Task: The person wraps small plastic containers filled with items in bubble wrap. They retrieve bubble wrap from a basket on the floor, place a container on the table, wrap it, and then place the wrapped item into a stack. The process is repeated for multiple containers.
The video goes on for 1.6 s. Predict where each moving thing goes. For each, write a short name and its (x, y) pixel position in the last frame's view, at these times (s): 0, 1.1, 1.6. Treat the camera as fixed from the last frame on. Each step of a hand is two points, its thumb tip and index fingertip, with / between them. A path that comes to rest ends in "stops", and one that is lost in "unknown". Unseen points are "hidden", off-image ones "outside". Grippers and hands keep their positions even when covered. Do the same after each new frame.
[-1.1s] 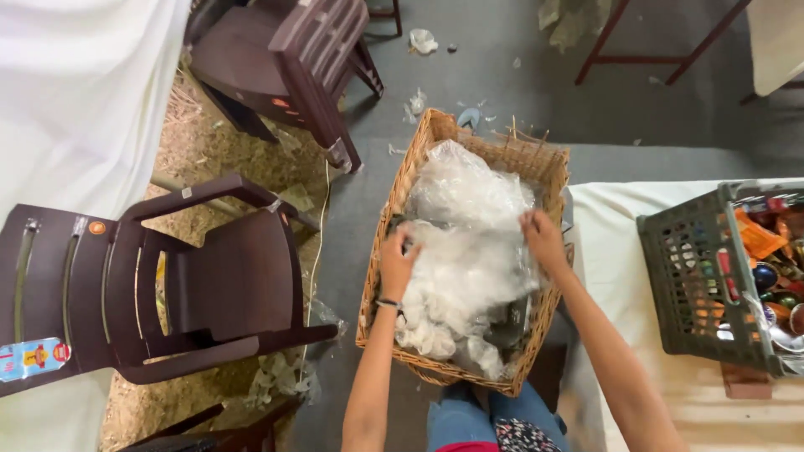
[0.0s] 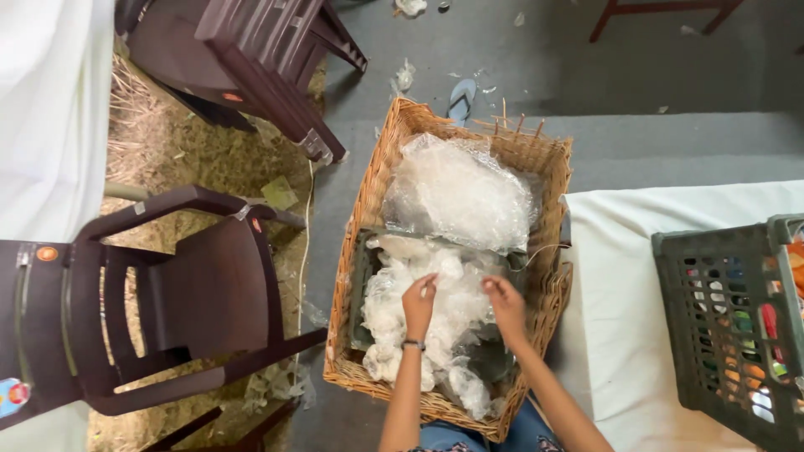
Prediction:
small clear bubble wrap sheet: (461, 291) (598, 434) outside
left hand: (437, 285)/(436, 276) outside outside
right hand: (488, 282)/(485, 275) (630, 395)/(614, 380) outside

